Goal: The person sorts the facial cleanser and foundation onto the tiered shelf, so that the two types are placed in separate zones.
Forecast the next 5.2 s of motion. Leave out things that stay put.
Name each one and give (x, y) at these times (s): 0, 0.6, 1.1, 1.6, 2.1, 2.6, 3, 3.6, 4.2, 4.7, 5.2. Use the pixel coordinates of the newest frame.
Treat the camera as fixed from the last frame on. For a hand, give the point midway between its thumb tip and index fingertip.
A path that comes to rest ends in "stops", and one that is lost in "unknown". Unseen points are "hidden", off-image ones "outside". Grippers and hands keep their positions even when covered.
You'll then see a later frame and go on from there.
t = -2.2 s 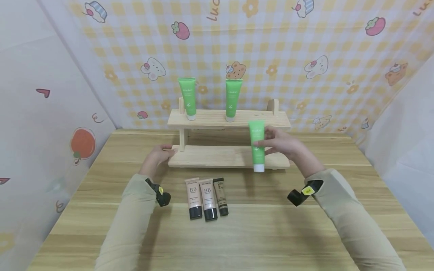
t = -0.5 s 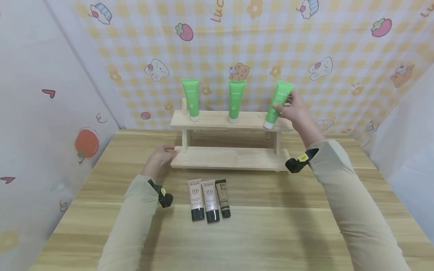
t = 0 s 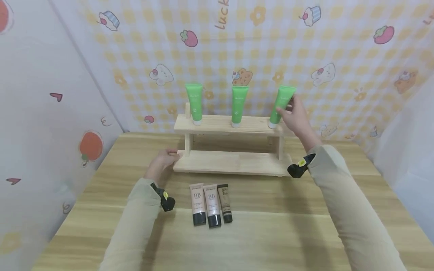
small brown foundation tube: (225, 202) (225, 202) (225, 202) (225, 202) (225, 202) (225, 202) (225, 202) (225, 202) (224, 202) (227, 197) (226, 190)
right hand: (281, 101) (278, 103) (281, 110) (274, 127) (252, 151) (238, 171) (229, 185) (223, 192) (219, 197) (221, 193) (218, 186)

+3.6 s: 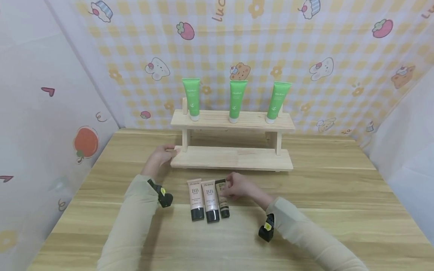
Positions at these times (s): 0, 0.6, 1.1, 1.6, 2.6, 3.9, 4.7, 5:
small brown foundation tube: (222, 198) (222, 198) (225, 193) (224, 186) (216, 166) (198, 146) stops
right hand: (221, 188) (217, 194) (219, 190) (216, 182) (213, 160) (196, 140) (192, 142) (194, 145)

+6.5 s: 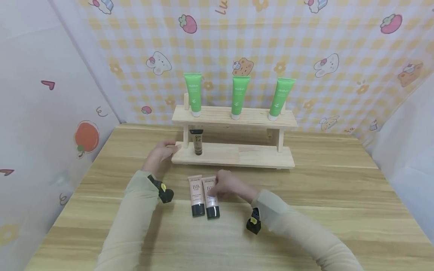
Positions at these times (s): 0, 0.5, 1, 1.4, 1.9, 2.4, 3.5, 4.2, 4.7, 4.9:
pink BB cream tube with black cap: (211, 197) (209, 197) (214, 193) (221, 184) (230, 163) (236, 153) (237, 142) stops
right hand: (208, 195) (202, 196) (209, 187) (215, 178) (225, 159) (233, 149) (234, 142) (243, 137) (206, 169) (200, 179)

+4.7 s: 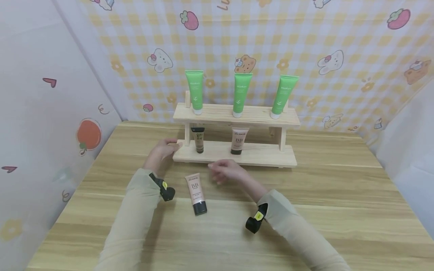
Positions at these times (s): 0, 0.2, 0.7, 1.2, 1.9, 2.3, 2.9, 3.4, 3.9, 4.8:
pink BB cream tube with black cap: (197, 193) (197, 193) (196, 194) (196, 193) (215, 180) (232, 171) (255, 158) (269, 147) (276, 139) (275, 140)
right hand: (207, 167) (202, 178) (191, 191) (188, 190) (209, 175) (227, 165) (252, 154) (266, 145) (275, 136) (275, 139)

